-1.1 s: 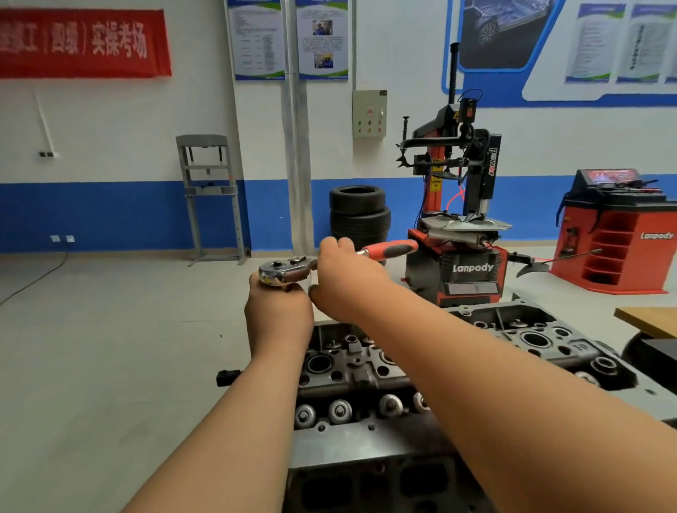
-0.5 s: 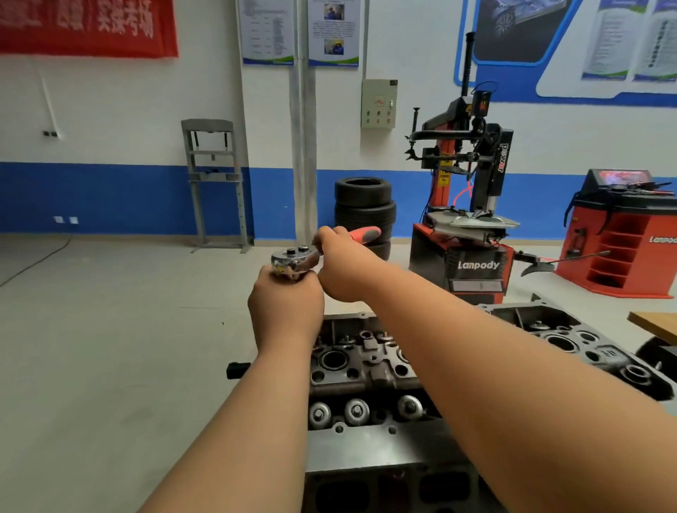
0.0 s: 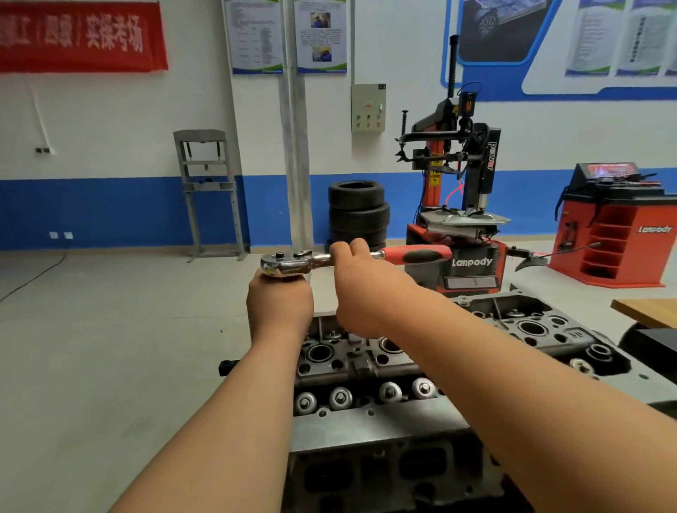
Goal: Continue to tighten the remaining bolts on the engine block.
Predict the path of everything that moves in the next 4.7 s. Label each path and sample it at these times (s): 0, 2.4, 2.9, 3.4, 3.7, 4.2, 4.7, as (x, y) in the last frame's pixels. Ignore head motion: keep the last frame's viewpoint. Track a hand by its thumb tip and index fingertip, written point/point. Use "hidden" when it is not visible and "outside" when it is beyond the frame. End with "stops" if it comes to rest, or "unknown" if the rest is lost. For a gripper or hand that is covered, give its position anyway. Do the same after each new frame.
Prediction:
ratchet wrench with red handle: (354, 259) (365, 272) (336, 249) (372, 272) (302, 244) (369, 302) (300, 245)
left hand: (284, 280)/(290, 281) (285, 274)/(289, 272) (282, 274)/(281, 266) (287, 277)/(288, 265) (296, 283)/(291, 281) (281, 276)/(292, 272) (290, 283)/(295, 288)
right hand: (347, 301)/(330, 253) (323, 268)/(325, 274) (307, 259)/(320, 264) (323, 279)/(325, 265) (287, 259)/(282, 259) (335, 294)/(319, 262) (283, 262)/(281, 254)

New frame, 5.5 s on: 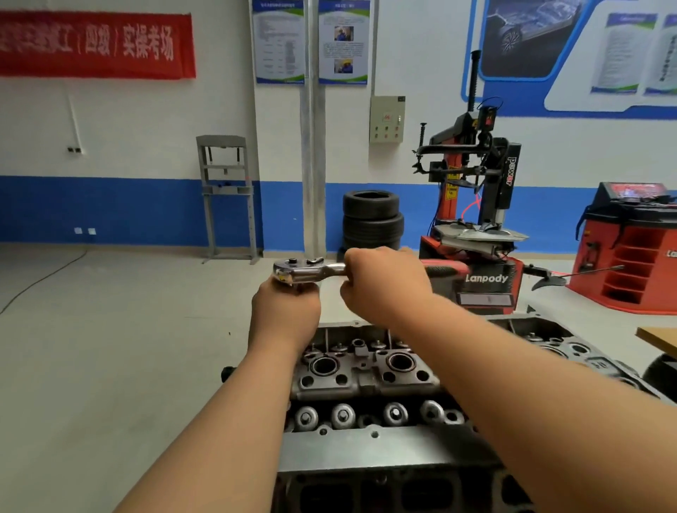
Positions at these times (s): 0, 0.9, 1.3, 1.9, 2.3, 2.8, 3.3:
ratchet wrench with red handle: (370, 271) (373, 315) (304, 255) (379, 300) (352, 262) (344, 260) (378, 279)
left hand: (299, 285)/(305, 291) (306, 282)/(305, 281) (292, 281)/(297, 285) (292, 284)/(291, 278) (300, 284)/(302, 288) (284, 288)/(293, 286) (295, 285)/(300, 287)
right hand: (342, 277)/(349, 276) (327, 328)/(320, 266) (292, 268)/(289, 258) (361, 316)/(359, 270) (338, 271)/(345, 273) (337, 269)/(338, 270) (340, 306)/(350, 270)

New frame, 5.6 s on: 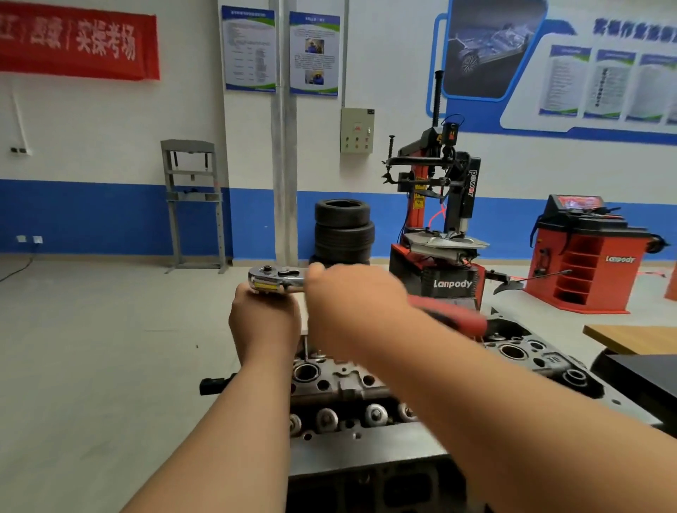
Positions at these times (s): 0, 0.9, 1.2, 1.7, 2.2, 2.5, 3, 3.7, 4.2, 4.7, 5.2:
ratchet wrench with red handle: (360, 297) (358, 303) (349, 276) (315, 265) (338, 321) (328, 269) (332, 270) (352, 279) (331, 268) (362, 304) (284, 262)
left hand: (272, 295)/(275, 295) (271, 293)/(274, 293) (272, 294)/(280, 298) (268, 292)/(278, 296) (340, 298)/(329, 289) (273, 297)/(282, 305) (270, 295)/(278, 293) (288, 290)/(292, 293) (277, 297)/(267, 290) (276, 293)/(269, 289) (274, 300)/(279, 297)
right hand: (324, 304)/(321, 291) (333, 317)/(332, 269) (326, 282)/(331, 281) (301, 270)/(303, 277) (326, 311)/(321, 285) (301, 271)/(312, 278) (317, 277)/(320, 282) (320, 294)/(329, 282) (328, 290)/(322, 261) (336, 323)/(332, 286) (288, 292)/(276, 266)

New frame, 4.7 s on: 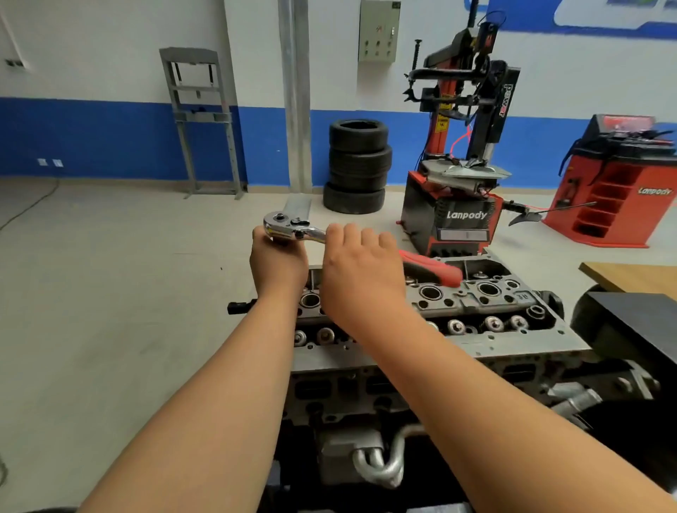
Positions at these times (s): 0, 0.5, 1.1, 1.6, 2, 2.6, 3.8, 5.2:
ratchet wrench with red handle: (358, 248) (292, 204) (354, 255) (327, 210) (319, 207) (357, 227) (344, 219) (291, 203)
left hand: (285, 234)/(279, 230) (283, 240)/(288, 237) (279, 238)/(284, 236) (291, 240)/(287, 245) (286, 241)/(292, 236) (282, 238)/(289, 244) (287, 239)/(289, 246) (282, 237)/(286, 233)
right hand: (334, 263)/(332, 231) (296, 232)/(285, 207) (318, 292)/(327, 225) (318, 223)/(321, 214) (313, 233)/(316, 205) (325, 253)/(330, 208) (343, 220)/(348, 223) (285, 219)/(277, 203)

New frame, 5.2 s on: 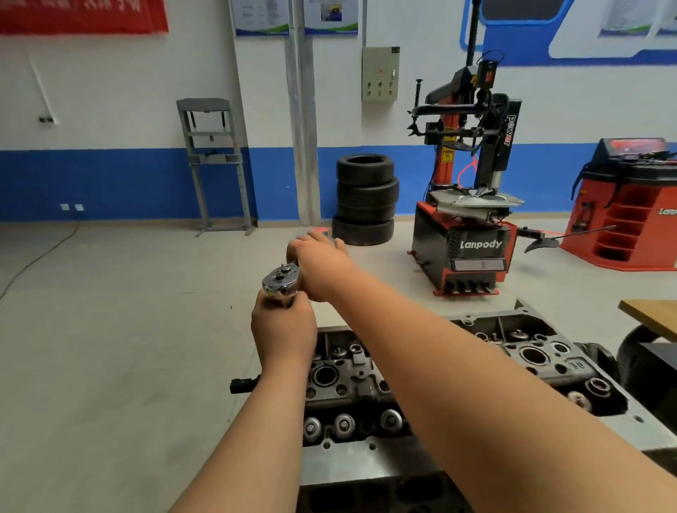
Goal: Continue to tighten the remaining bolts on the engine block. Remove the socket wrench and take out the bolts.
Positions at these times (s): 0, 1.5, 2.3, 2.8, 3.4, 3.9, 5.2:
ratchet wrench with red handle: (300, 257) (373, 289) (283, 262) (375, 344) (305, 256) (359, 288) (415, 348)
long socket bit with black shank: (284, 301) (292, 301) (284, 305) (283, 303) (283, 302) (287, 312) (288, 320)
left hand: (292, 297)/(296, 293) (294, 294)/(296, 295) (291, 303)/(298, 305) (291, 303)/(295, 302) (305, 299)/(306, 300) (310, 313)/(315, 321) (303, 329)/(288, 328)
right hand: (294, 274)/(285, 257) (365, 312)/(356, 269) (302, 286)/(276, 247) (344, 355)/(338, 296) (307, 272)/(301, 266) (277, 265)/(313, 298) (363, 366)/(376, 341)

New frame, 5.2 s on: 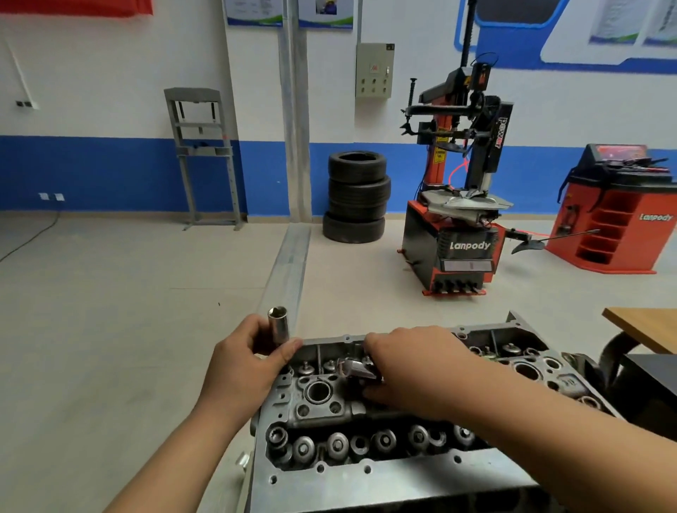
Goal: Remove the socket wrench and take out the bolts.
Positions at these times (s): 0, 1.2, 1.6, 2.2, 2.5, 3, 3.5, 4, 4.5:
ratchet wrench with red handle: (413, 372) (410, 401) stops
long socket bit with black shank: (280, 334) (279, 338) (273, 339) (269, 337) (273, 340) (275, 340) (275, 335) (335, 284) (385, 292)
left hand: (297, 343)/(281, 342) (290, 345)/(282, 343) (284, 342)/(289, 340) (290, 339)/(286, 337) (291, 339)/(283, 341) (290, 342)/(285, 342) (294, 342)/(286, 344) (306, 366)/(297, 373) (339, 342)/(336, 341)
right hand: (358, 384)/(371, 357) (242, 306)/(270, 293) (275, 317)/(261, 316) (270, 320)/(271, 315) (239, 306)/(275, 298) (241, 311)/(270, 288) (251, 321)/(282, 301) (340, 261)/(327, 257) (397, 275)/(392, 273)

